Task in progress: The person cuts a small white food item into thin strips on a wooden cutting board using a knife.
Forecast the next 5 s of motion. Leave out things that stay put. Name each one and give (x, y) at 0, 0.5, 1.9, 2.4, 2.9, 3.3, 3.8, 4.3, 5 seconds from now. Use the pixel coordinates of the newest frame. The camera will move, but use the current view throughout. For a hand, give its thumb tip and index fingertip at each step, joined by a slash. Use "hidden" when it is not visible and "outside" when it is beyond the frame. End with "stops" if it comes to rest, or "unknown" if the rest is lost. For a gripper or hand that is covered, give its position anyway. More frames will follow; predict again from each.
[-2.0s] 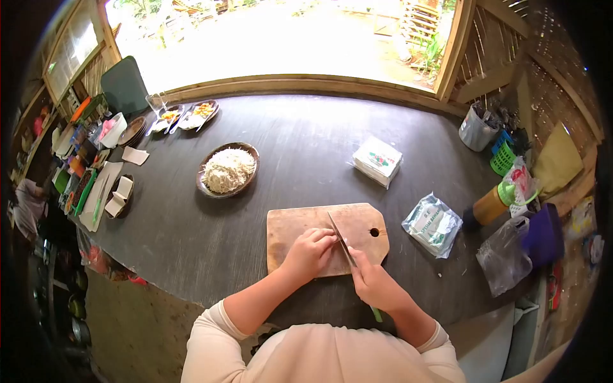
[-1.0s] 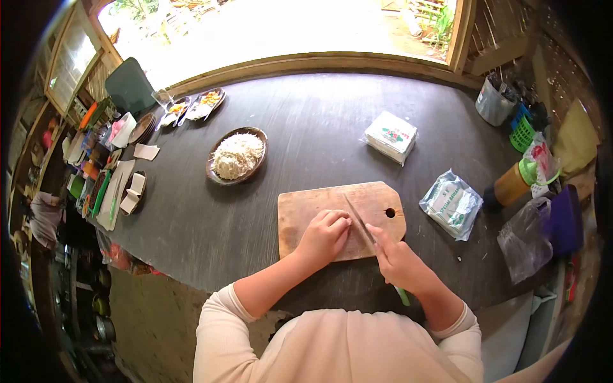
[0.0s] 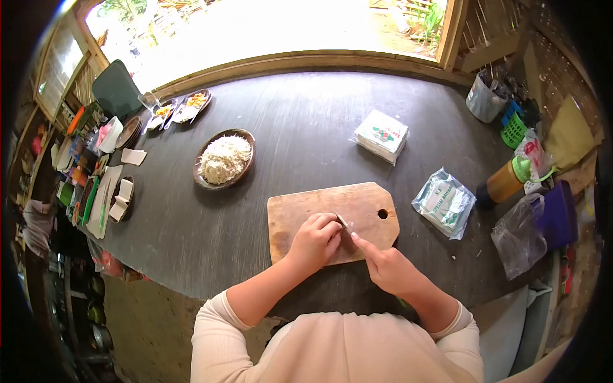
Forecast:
right hand: (368, 255)/(354, 232) (365, 243)/(354, 226) (368, 246)/(358, 231) (366, 247)/(356, 230) (360, 242)/(352, 226) (368, 248)/(357, 232) (368, 249)/(356, 231) (368, 249)/(356, 233) (366, 244)/(357, 229)

